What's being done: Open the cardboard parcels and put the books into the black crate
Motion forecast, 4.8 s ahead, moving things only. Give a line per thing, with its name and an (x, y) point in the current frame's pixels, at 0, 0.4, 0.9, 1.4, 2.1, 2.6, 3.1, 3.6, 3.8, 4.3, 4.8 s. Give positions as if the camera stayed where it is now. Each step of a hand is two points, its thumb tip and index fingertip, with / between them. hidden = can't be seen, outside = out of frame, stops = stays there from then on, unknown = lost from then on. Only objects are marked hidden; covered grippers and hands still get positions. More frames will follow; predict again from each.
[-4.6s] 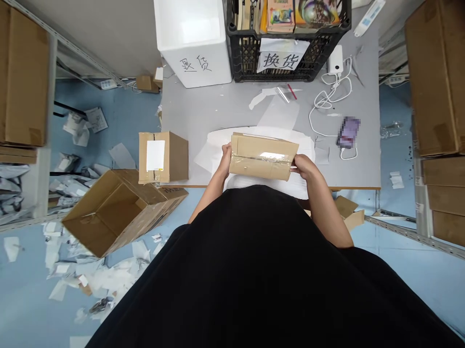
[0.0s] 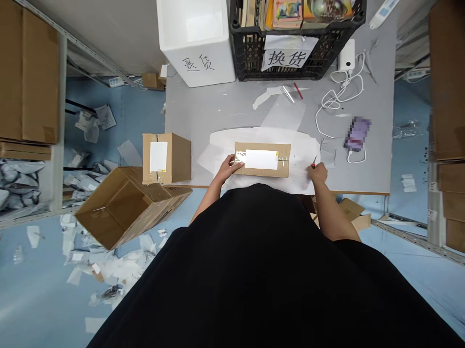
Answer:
red and black utility knife: (314, 164) (313, 141) (269, 161) (258, 158) (256, 160) (261, 160) (316, 164) (329, 170) (332, 174) (312, 175) (316, 172)
left hand: (243, 164)/(239, 155) (244, 165)/(235, 142) (243, 165)/(241, 146) (243, 167)/(241, 146) (243, 166)/(240, 145) (243, 167)/(240, 145) (243, 166)/(241, 145) (244, 166)/(241, 145) (243, 166)/(240, 145) (267, 178)/(256, 150) (268, 180)/(255, 151)
right hand: (310, 168)/(314, 167) (309, 143)/(309, 138) (251, 160)/(251, 158) (244, 160)/(244, 157) (245, 161)/(245, 158) (253, 160)/(252, 159) (295, 164)/(292, 162) (305, 167)/(299, 163) (306, 168)/(302, 165) (296, 162)/(295, 153) (294, 164)/(292, 157)

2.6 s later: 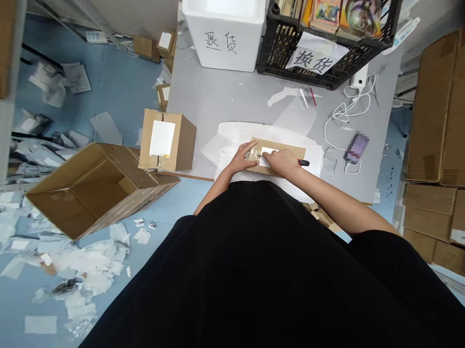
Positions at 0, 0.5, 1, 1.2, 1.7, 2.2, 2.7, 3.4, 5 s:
red and black utility knife: (297, 161) (344, 172) (352, 178) (352, 182) (333, 181) (337, 181) (338, 189) (321, 181) (337, 184)
left hand: (258, 164)/(257, 142) (258, 164)/(258, 142) (260, 164)/(258, 141) (259, 163)/(258, 141) (283, 178)/(273, 149) (283, 181)/(272, 150) (283, 181)/(272, 149) (263, 155)/(255, 140) (258, 164)/(256, 167)
right hand: (271, 159)/(268, 158) (310, 169)/(305, 166) (318, 173)/(310, 168) (318, 174)/(313, 171) (310, 167)/(308, 158) (308, 169)/(305, 162) (308, 180)/(303, 171) (310, 174)/(311, 175) unknown

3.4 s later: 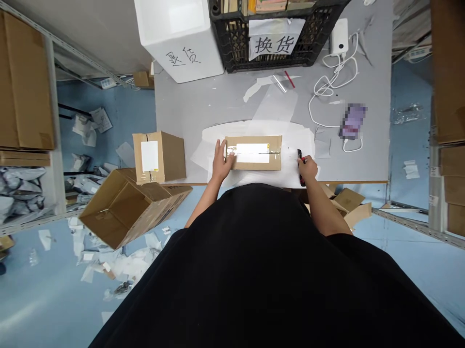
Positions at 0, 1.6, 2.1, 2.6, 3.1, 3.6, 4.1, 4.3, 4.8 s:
left hand: (233, 152)/(226, 139) (235, 161)/(237, 165) (228, 145)/(231, 147) unknown

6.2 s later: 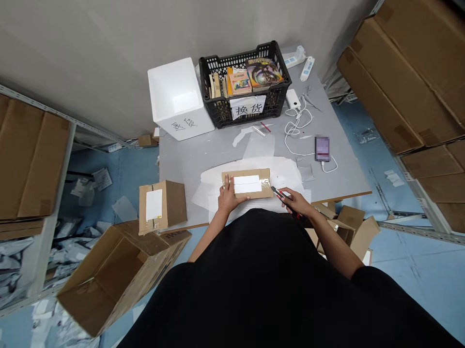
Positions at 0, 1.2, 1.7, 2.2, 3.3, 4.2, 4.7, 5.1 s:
small taped cardboard parcel: (247, 185) (248, 183) (251, 189) (253, 194) (254, 190) stops
red and black utility knife: (285, 201) (278, 200) (278, 200) (278, 200) (278, 200) (278, 200) (279, 195) (267, 182)
left hand: (250, 198)/(232, 177) (226, 195)/(226, 183) (227, 192)/(230, 188) (229, 186)/(237, 193) (232, 198)/(237, 193) (229, 187)/(235, 195) (236, 194)/(233, 188) (236, 193)/(225, 181)
right hand: (280, 200)/(278, 192) (270, 189)/(267, 181) (271, 185)/(268, 185) (268, 185)/(272, 189) (275, 191)/(271, 193) (283, 189)/(282, 192) (288, 196)/(292, 193) (289, 180)/(289, 173)

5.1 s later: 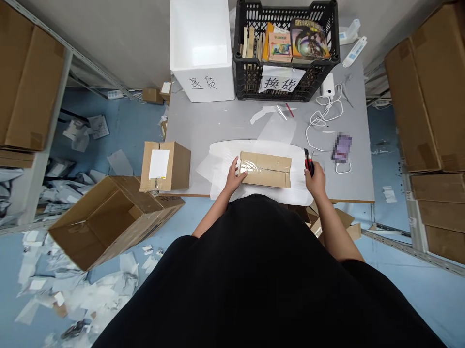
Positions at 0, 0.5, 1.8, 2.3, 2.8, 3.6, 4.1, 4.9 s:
red and black utility knife: (310, 164) (249, 173) (296, 171) (319, 176) (339, 175) (332, 172) (331, 180) (312, 181)
left hand: (247, 172)/(238, 157) (248, 174)/(247, 158) (247, 174)/(246, 159) (248, 174)/(247, 158) (250, 174)/(248, 159) (271, 187)/(264, 161) (272, 187)/(264, 161) (269, 178)/(260, 159)
right hand: (305, 172)/(306, 164) (264, 170)/(257, 165) (302, 176)/(291, 171) (316, 183)/(300, 175) (317, 184)/(312, 175) (300, 182)/(299, 171) (299, 191)/(296, 180) (298, 186)/(302, 179)

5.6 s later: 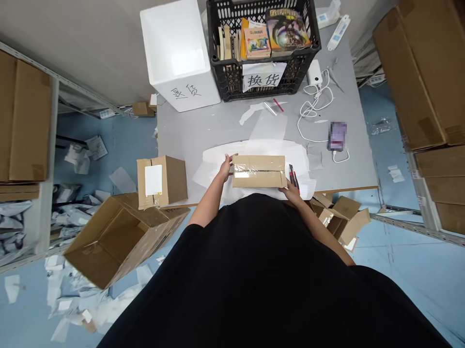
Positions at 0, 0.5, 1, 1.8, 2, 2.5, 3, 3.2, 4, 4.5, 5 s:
red and black utility knife: (294, 179) (294, 179) (294, 179) (294, 179) (294, 179) (294, 179) (294, 179) (298, 181) (315, 171) (319, 170) (320, 170)
left hand: (230, 152)/(239, 158) (236, 171)/(237, 173) (242, 182)/(243, 183) (241, 143)/(246, 147) (237, 147)/(242, 152) (229, 174)/(234, 171) (235, 176)/(233, 171) (255, 176)/(241, 160) unknown
right hand: (279, 189)/(278, 176) (283, 157)/(281, 153) unknown

